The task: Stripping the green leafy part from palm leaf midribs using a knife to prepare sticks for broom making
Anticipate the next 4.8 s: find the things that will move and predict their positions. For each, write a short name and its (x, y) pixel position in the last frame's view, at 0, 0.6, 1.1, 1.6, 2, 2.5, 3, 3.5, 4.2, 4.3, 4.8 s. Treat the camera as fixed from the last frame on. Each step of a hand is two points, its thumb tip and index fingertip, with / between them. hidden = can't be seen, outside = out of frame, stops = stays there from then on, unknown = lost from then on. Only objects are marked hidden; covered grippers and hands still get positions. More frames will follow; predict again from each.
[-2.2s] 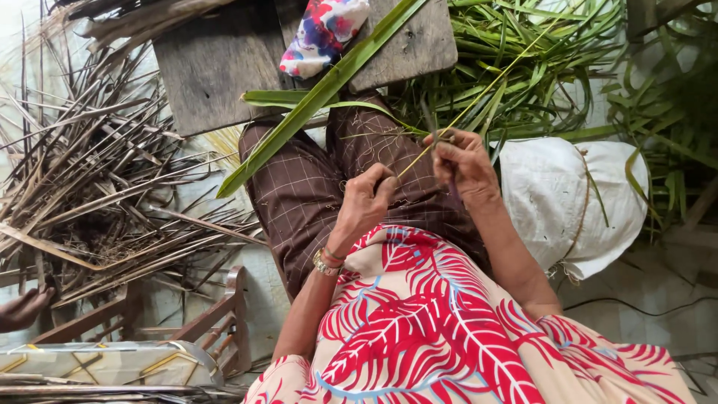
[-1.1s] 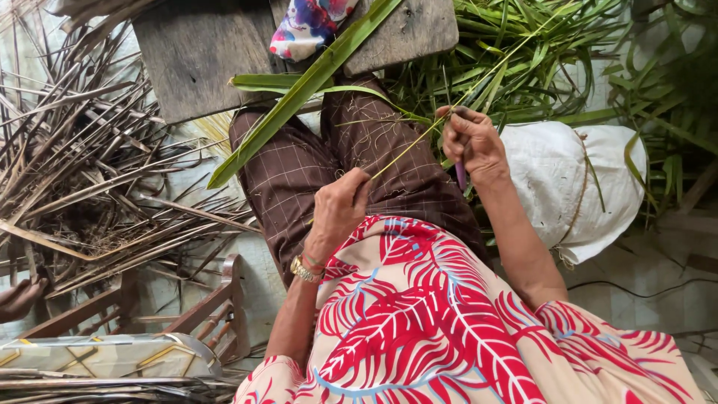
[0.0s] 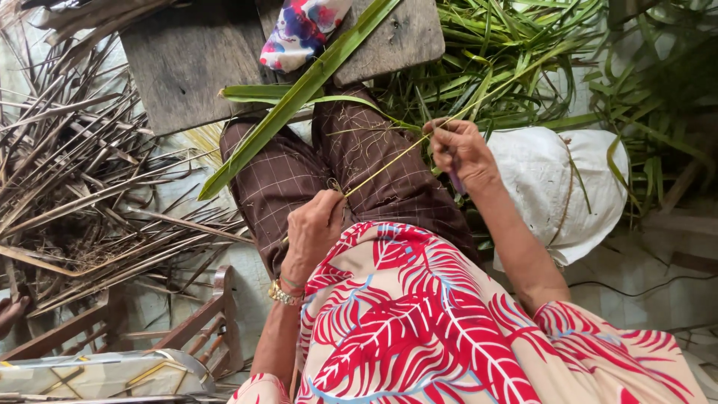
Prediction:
knife with purple handle: (442, 148) (436, 157) (446, 151) (468, 135) (494, 126) (531, 119) (399, 171) (431, 150) (419, 156) (425, 152) (459, 118)
thin yellow palm midrib: (449, 121) (441, 121) (442, 126) (435, 133) (403, 158) (165, 108) (256, 189) (317, 208) (346, 220) (346, 219) (354, 220)
left hand: (344, 200)/(344, 203) (351, 196)/(351, 196) (342, 211)/(344, 217) (319, 227)/(322, 231) (274, 244)/(278, 249) (197, 245)/(201, 241) (359, 150)/(350, 148) (377, 169)/(376, 154) (390, 169)/(395, 170) (389, 170)/(393, 173) (391, 180)/(395, 185)
right hand: (433, 132)/(427, 126) (426, 151)/(418, 130) (439, 135)/(432, 126) (465, 111)/(456, 106) (500, 99)/(490, 96) (549, 83)/(540, 80) (398, 176)/(393, 152) (425, 141)/(417, 130) (414, 154)/(411, 142) (420, 146)/(416, 135) (456, 101)/(451, 97)

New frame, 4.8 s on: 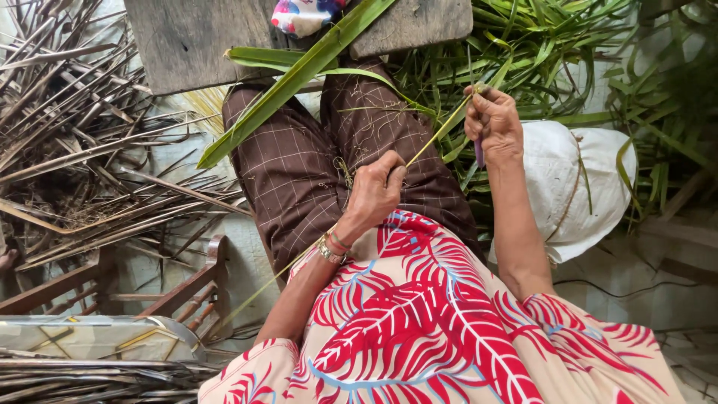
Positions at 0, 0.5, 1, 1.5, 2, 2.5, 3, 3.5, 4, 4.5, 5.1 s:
knife with purple handle: (475, 112) (499, 110) (442, 144) (451, 142) (444, 152) (484, 130) (444, 149) (470, 128) (424, 157) (416, 165) (446, 142)
thin yellow palm midrib: (359, 208) (342, 201) (351, 203) (350, 204) (339, 199) (323, 212) (334, 205) (333, 213) (345, 197) (364, 199) (360, 210)
left hand: (402, 170)/(405, 175) (390, 156)/(393, 161) (398, 156)/(401, 161) (399, 154)/(400, 157) (397, 157)/(396, 164) (373, 165)/(371, 166) (391, 161)/(393, 163) (383, 173)/(382, 179) (395, 153)/(393, 153) (401, 153)/(408, 155) (395, 171)/(401, 181)
right hand: (474, 94)/(469, 89) (492, 104)/(485, 99) (444, 125)/(436, 121) (447, 130)/(444, 119) (432, 135)/(426, 124) (474, 108)/(471, 97) (433, 137)/(427, 125) (473, 104)/(466, 94) (422, 153)/(420, 135) (412, 164)/(410, 139) (445, 140)/(437, 128)

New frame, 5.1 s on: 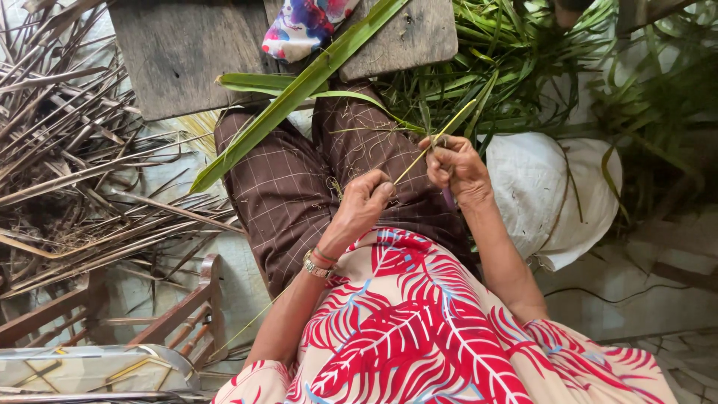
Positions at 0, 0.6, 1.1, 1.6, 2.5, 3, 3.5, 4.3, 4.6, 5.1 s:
knife with purple handle: (436, 155) (460, 134) (512, 110) (379, 159) (401, 144) (407, 142) (404, 141) (397, 142) (379, 135) (379, 90)
thin yellow palm midrib: (353, 224) (337, 235) (295, 245) (89, 247) hidden hidden hidden hidden hidden hidden
long palm leaflet with midrib: (307, 82) (307, 82) (307, 82) (307, 82) (307, 82) (307, 82) (307, 82) (318, 65) (317, 56) (321, 60)
split green leaf strip: (303, 90) (303, 90) (303, 90) (303, 90) (303, 90) (303, 90) (303, 90) (303, 90) (303, 90) (325, 67)
left hand: (387, 185)/(393, 195) (380, 200)/(385, 202) (325, 215)/(326, 214) (103, 237)/(88, 231) (153, 230)/(116, 225) (234, 218)/(238, 217) (208, 157)/(190, 151) (258, 168)/(253, 161) (260, 156)/(256, 159) (251, 160)/(258, 156)
right hand: (435, 153)/(426, 141) (459, 120)/(450, 112) (509, 84)/(507, 83) (379, 159)/(376, 153) (399, 143)/(398, 136) (403, 138)/(403, 132) (400, 137)/(400, 133) (391, 139)/(393, 132) (373, 144)/(372, 118) (357, 85)/(364, 83)

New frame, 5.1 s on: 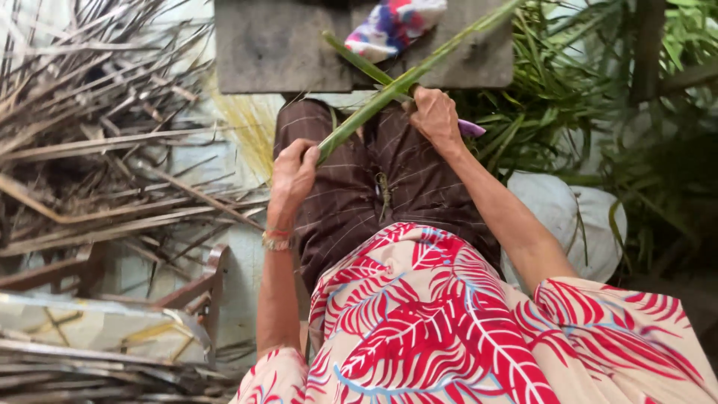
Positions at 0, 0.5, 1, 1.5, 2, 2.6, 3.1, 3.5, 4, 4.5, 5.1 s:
knife with purple handle: (435, 114) (601, 127) (468, 181) (458, 191) (456, 192) (450, 188) (447, 156) (464, 157) (476, 141) (543, 119) (620, 157)
long palm leaflet with midrib: (421, 71) (460, 75) (494, 99) (505, 92) (502, 92) (488, 86) (495, 83) (507, 82) (501, 84) (488, 124) (427, 99)
split green leaf strip: (393, 83) (589, 70) hidden hidden hidden hidden hidden hidden hidden hidden hidden
left hand: (314, 149)/(318, 147) (371, 158)/(373, 154) (413, 159)/(410, 158) (423, 161)/(419, 160) (422, 160)/(418, 160) (414, 154)/(412, 156) (435, 162)/(430, 161) (437, 158)/(439, 154) (417, 175)/(421, 169) (360, 202)/(356, 206) (243, 192)/(242, 187)
right hand: (416, 105)/(422, 105) (584, 114)/(599, 104) (463, 184)/(462, 178) (455, 191)/(452, 186) (454, 194)/(451, 188) (446, 188)/(444, 182) (442, 162)/(447, 154) (448, 150)/(455, 143) (463, 132)/(470, 126) (540, 103)/(545, 102) (627, 143)/(627, 147)

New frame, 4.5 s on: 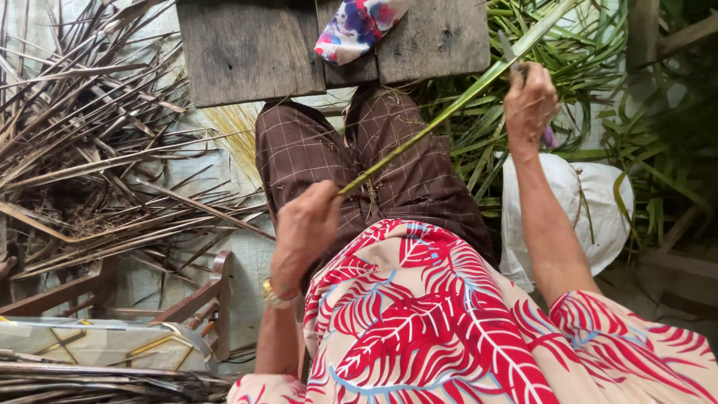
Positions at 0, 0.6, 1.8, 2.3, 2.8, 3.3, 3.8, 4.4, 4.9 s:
knife with purple handle: (525, 84) (616, 112) (512, 143) (535, 133) (446, 160) (440, 168) (434, 166) (459, 137) (450, 140)
long palm leaflet with midrib: (466, 98) (403, 80) (596, 89) (469, 42) (488, 78) (485, 80) (471, 74) (463, 100) (451, 109)
left hand: (337, 196)/(333, 200) (219, 201)/(216, 196) (483, 147)/(482, 145) (437, 118)/(447, 120) (432, 143)/(440, 147) (428, 149)/(434, 153) (418, 149)/(424, 150) (390, 189)/(393, 193) (366, 203)/(369, 209)
right hand: (520, 68)/(525, 65) (622, 96)/(622, 100) (490, 129)/(492, 143) (523, 120)/(540, 117) (443, 165)/(442, 143) (436, 167)/(437, 149) (427, 157)/(428, 144) (455, 118)/(451, 109) (447, 119)/(446, 111)

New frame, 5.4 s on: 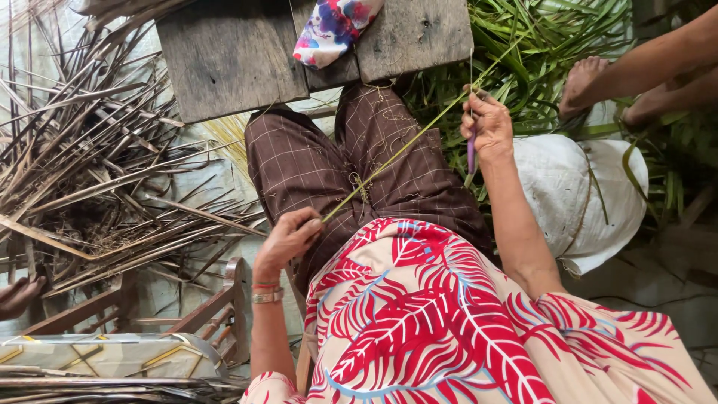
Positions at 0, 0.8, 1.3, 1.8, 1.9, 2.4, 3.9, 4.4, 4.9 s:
knife with purple handle: (471, 118) (445, 135) (453, 128) (495, 110) (508, 105) (444, 135) (429, 161) (459, 130) (431, 155)
long palm leaflet with midrib: (426, 129) (381, 175) (366, 194) (307, 197) (290, 192) (395, 164) (429, 133) (441, 123) (436, 121)
left hand: (318, 221)/(322, 228) (402, 161)/(403, 162) (367, 198)/(369, 202) (293, 214)/(297, 218) (289, 200)/(293, 203) (426, 141)/(425, 136) (414, 149)/(412, 152) (409, 165)/(409, 167) (405, 155)/(408, 160)
right hand: (471, 92)/(469, 87) (441, 116)/(439, 106) (451, 107)/(447, 100) (498, 83)/(498, 82) (506, 87)/(509, 82) (445, 134)/(444, 117) (424, 158)/(426, 143) (456, 112)/(454, 104) (425, 148)/(421, 135)

